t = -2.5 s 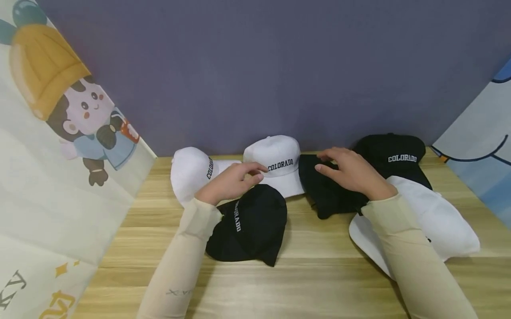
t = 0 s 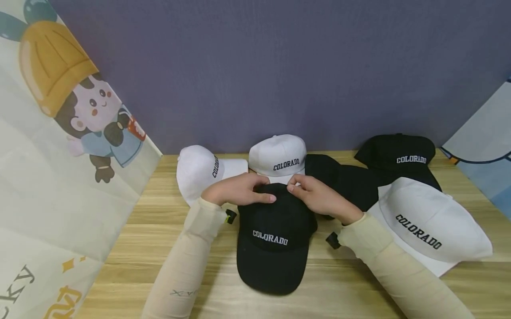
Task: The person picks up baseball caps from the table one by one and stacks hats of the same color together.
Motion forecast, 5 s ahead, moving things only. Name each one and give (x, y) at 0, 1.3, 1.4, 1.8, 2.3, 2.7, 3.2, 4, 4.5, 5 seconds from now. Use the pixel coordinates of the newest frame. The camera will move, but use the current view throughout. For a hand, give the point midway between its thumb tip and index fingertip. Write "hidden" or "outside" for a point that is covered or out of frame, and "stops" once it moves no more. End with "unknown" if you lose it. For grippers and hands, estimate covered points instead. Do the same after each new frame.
plain black cap: (341, 182) (341, 182) (341, 182) (341, 182) (341, 182) (341, 182) (354, 186) (354, 185) (354, 184) (358, 167)
left hand: (272, 199) (279, 198) (279, 198) (275, 194) (271, 190) (270, 186) (271, 186) (271, 186) (272, 185) (277, 181)
right hand: (291, 191) (292, 193) (292, 193) (301, 184) (321, 171) (319, 174) (312, 186) (315, 183) (318, 174) (338, 159)

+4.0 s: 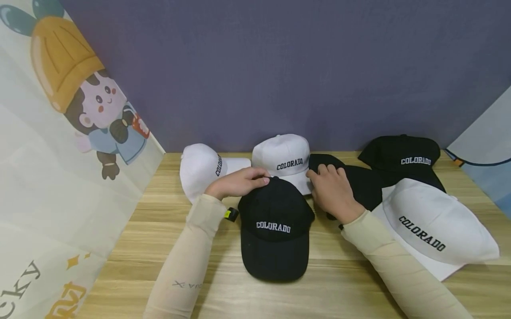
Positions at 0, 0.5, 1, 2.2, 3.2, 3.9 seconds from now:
plain black cap: (353, 181) (353, 178) (363, 159) (355, 141) (335, 174) (361, 156)
right hand: (315, 180) (317, 172) (338, 157) (348, 133) (363, 135) (393, 120)

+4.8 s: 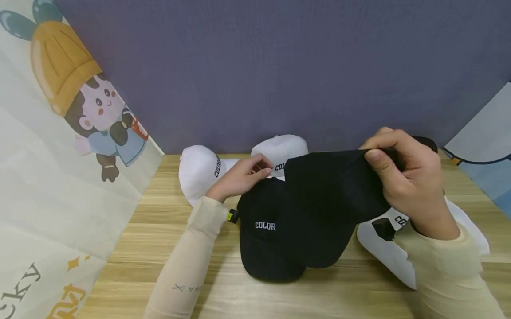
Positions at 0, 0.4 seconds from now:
plain black cap: (334, 202) (315, 218)
right hand: (370, 150) (343, 166)

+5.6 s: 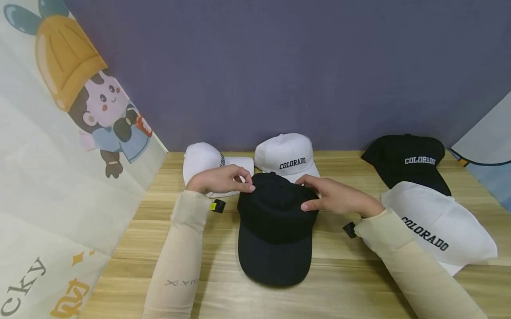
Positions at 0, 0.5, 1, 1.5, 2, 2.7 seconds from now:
right hand: (302, 198) (310, 191) (372, 158) (410, 149) (422, 155) (430, 143)

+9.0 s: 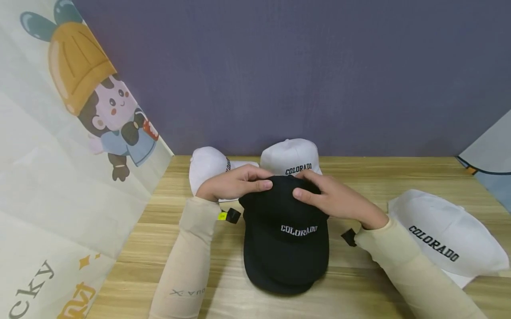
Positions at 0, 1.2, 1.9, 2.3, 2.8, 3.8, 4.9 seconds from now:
black COLORADO cap: (287, 229) (280, 239) stops
white COLORADO cap: (441, 237) (441, 237) (441, 237) (441, 237) (441, 237) (441, 237) (417, 245)
left hand: (277, 188) (270, 195) (268, 195) (279, 203) (279, 204) (282, 202) (282, 201)
right hand: (296, 187) (305, 206) (303, 205) (300, 202) (315, 194) (427, 174) (413, 185)

